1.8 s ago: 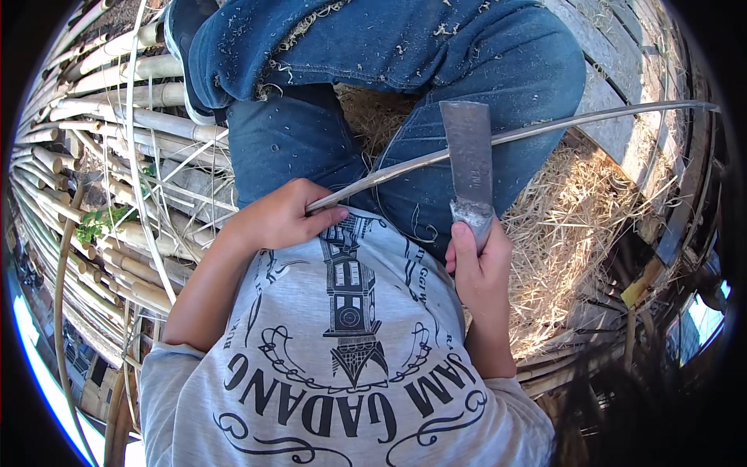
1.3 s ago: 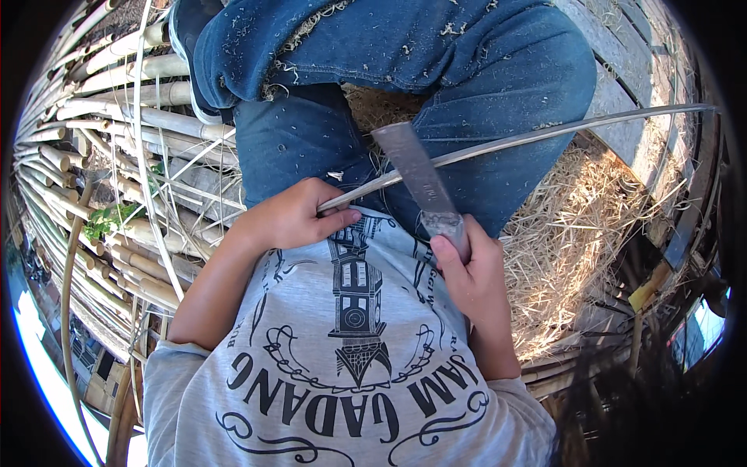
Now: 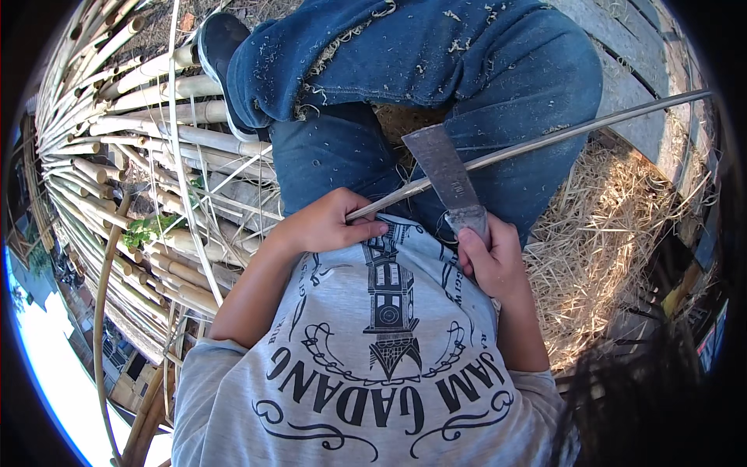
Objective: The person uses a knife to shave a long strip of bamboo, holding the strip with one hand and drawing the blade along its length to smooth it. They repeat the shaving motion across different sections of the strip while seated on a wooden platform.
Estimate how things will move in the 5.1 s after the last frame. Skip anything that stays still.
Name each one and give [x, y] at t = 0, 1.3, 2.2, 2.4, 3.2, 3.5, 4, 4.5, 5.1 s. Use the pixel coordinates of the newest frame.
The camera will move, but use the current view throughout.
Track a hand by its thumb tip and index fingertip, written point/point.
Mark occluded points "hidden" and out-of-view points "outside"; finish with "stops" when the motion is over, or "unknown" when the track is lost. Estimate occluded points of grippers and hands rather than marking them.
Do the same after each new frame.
steel knife with a rectangular blade: [459, 196] [628, 60] [575, 13] [582, 17] [657, 139] [624, 167] [622, 181] [574, 181] [622, 190]
long flat bamboo strip: [519, 148] [592, 87] [545, 59] [543, 57] [544, 117] [548, 116] [550, 126] [563, 128] [550, 138]
left hand: [385, 231]/[364, 235] [320, 151]/[272, 141] [334, 187]/[327, 202] [337, 184]/[312, 196] [310, 178]/[288, 182] [298, 175]/[282, 171] [302, 181]/[292, 173] [315, 183]/[301, 182] [300, 182]/[294, 169]
right hand: [458, 230]/[456, 228] [613, 64]/[597, 31] [559, 41]/[534, 9] [569, 44]/[542, 8] [649, 146]/[630, 150] [615, 169]/[601, 183] [603, 184]/[591, 201] [568, 191]/[561, 204] [604, 189]/[590, 211]

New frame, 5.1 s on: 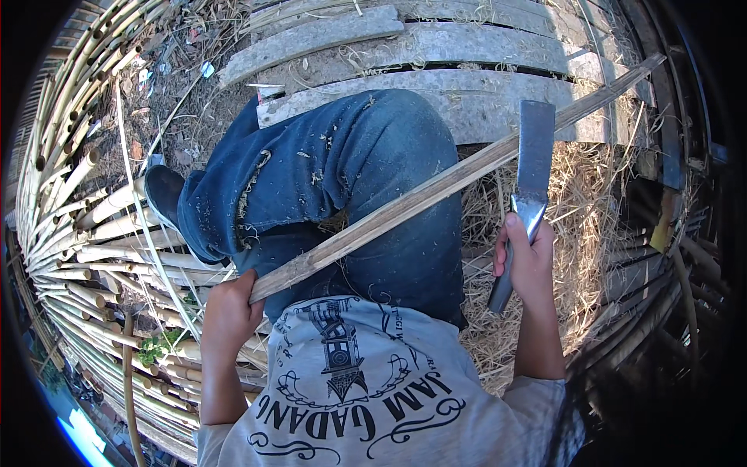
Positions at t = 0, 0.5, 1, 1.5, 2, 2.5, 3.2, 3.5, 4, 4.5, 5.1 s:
steel knife with a rectangular blade: [530, 202] [516, 203] [527, 198] [521, 202] [517, 203] [508, 211] [475, 230] [458, 241] [474, 228] [483, 222] [484, 224]
long flat bamboo strip: [455, 177] [454, 181] [451, 181] [447, 186] [444, 188] [442, 190] [431, 198] [421, 205] [418, 205] stops
left hand: [261, 293]/[253, 284] [262, 295]/[255, 284] [260, 300]/[254, 291] [265, 299]/[257, 291] [265, 299]/[258, 291] [268, 298]/[261, 292] [274, 299]/[266, 292] [287, 300]/[277, 292] [296, 292]/[285, 288] stops
right hand: [509, 211]/[504, 235] [502, 214]/[499, 235] [508, 211]/[503, 235] [503, 215]/[502, 232] [496, 222]/[496, 235] [488, 228]/[486, 247] [457, 249]/[463, 263] [451, 251]/[456, 263] [444, 258]/[451, 256] [463, 244]/[467, 246] [463, 245]/[468, 255]

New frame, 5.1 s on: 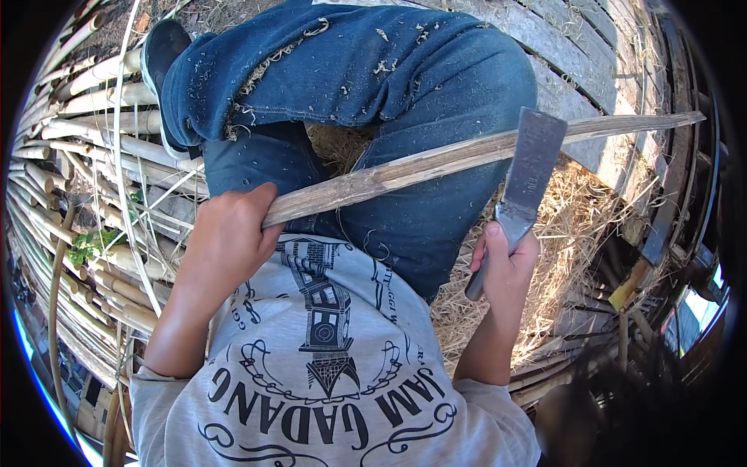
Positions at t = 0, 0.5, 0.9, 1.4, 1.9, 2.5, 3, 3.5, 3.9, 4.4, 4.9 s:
steel knife with a rectangular blade: [517, 208] [501, 211] [539, 205] [474, 213] [510, 209] [519, 210] [500, 216] [508, 219] [530, 210] [508, 210] [505, 212]
left hand: [273, 215]/[263, 208] [268, 216]/[260, 205] [265, 215]/[257, 206] [273, 217]/[265, 206] [274, 217]/[266, 205] [271, 212]/[265, 196] [277, 210]/[271, 197] [274, 210]/[266, 194] [280, 209]/[272, 193] stops
right hand: [490, 221]/[488, 234] [469, 227]/[470, 233] [504, 216]/[497, 227] [444, 232]/[447, 236] [465, 224]/[463, 234] [467, 223]/[466, 231] [462, 226]/[458, 234] [473, 232]/[468, 243] [488, 219]/[489, 229] [467, 227]/[469, 231] [464, 225]/[465, 230]

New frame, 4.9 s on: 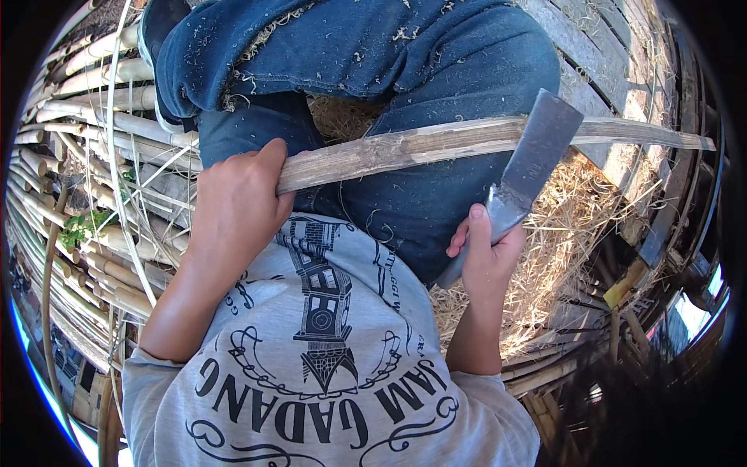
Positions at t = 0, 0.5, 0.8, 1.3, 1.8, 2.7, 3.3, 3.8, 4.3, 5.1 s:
steel knife with a rectangular blade: [512, 196] [474, 190] [498, 190] [499, 190] [506, 162] [504, 123] [516, 105] [547, 100] [511, 119] [509, 118]
long flat bamboo strip: [472, 138] [450, 143] [455, 145] [481, 147] [545, 90] [539, 64] [543, 61] [554, 56] [531, 66] [537, 63]
left hand: [277, 186]/[271, 167] [296, 191]/[271, 165] [305, 201]/[274, 196] [339, 221]/[317, 246] [370, 193]/[352, 219] [360, 191]/[350, 206] [365, 191]/[352, 207] [360, 190]/[348, 207] [341, 194]/[331, 209] [338, 197]/[328, 216]
right hand: [469, 208]/[470, 213] [440, 209]/[444, 209] [471, 213]/[460, 215] [471, 213]/[458, 215] [488, 188]/[504, 173] [522, 144]/[532, 129] [525, 121]/[547, 110] [554, 110]/[573, 104] [512, 136]/[537, 129] [518, 136]/[537, 126]

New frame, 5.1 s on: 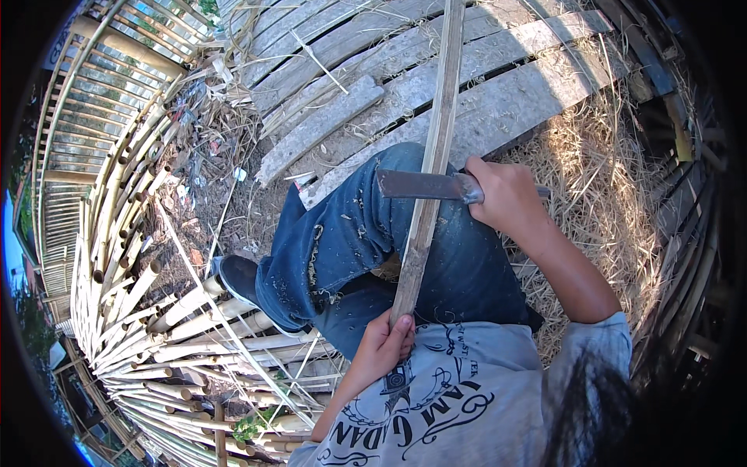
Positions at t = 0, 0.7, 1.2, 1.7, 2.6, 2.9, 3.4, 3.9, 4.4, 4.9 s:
steel knife with a rectangular blade: [461, 188] [472, 91] [455, 156] [482, 95] [464, 120] [484, 70] [467, 109] [523, 40] [494, 68] [491, 36]
long flat bamboo strip: [440, 134] [429, 133] [429, 125] [435, 131] [425, 143] [435, 141] [427, 144] [442, 134] [443, 133] [436, 128]
left hand: [409, 317]/[412, 330] [414, 316]/[418, 327] [410, 319]/[412, 333] [402, 326]/[404, 339] [397, 339]/[398, 350] [396, 342]/[396, 354] [388, 347]/[389, 358] [384, 351]/[384, 361] [388, 357]/[386, 365] [385, 361]/[384, 366]
right hand: [477, 189]/[479, 172] [481, 99]/[484, 84] [473, 157]/[467, 140] [494, 99]/[497, 83] [478, 124]/[479, 111] [497, 84]/[498, 72] [483, 106]/[484, 92] [533, 54]/[535, 47] [500, 75]/[503, 67] [506, 57]/[507, 46]

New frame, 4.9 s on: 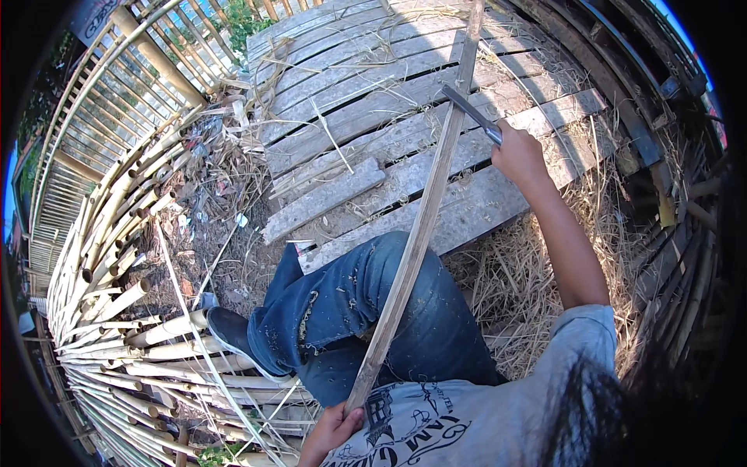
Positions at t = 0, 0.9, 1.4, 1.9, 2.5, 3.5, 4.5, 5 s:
steel knife with a rectangular blade: [488, 126] [499, 114] [466, 207] [510, 133] [446, 205] [456, 256] [487, 153] [473, 197]
long flat bamboo strip: [428, 210] [439, 209] [433, 228] [441, 215] [417, 231] [439, 236] [438, 231] [440, 225]
right hand: [499, 147]/[502, 136] [512, 130]/[514, 123] [469, 209]/[473, 197] [512, 142]/[516, 136] [455, 207]/[461, 197] [459, 259]/[466, 246] [489, 163]/[494, 156] [475, 207]/[479, 198]

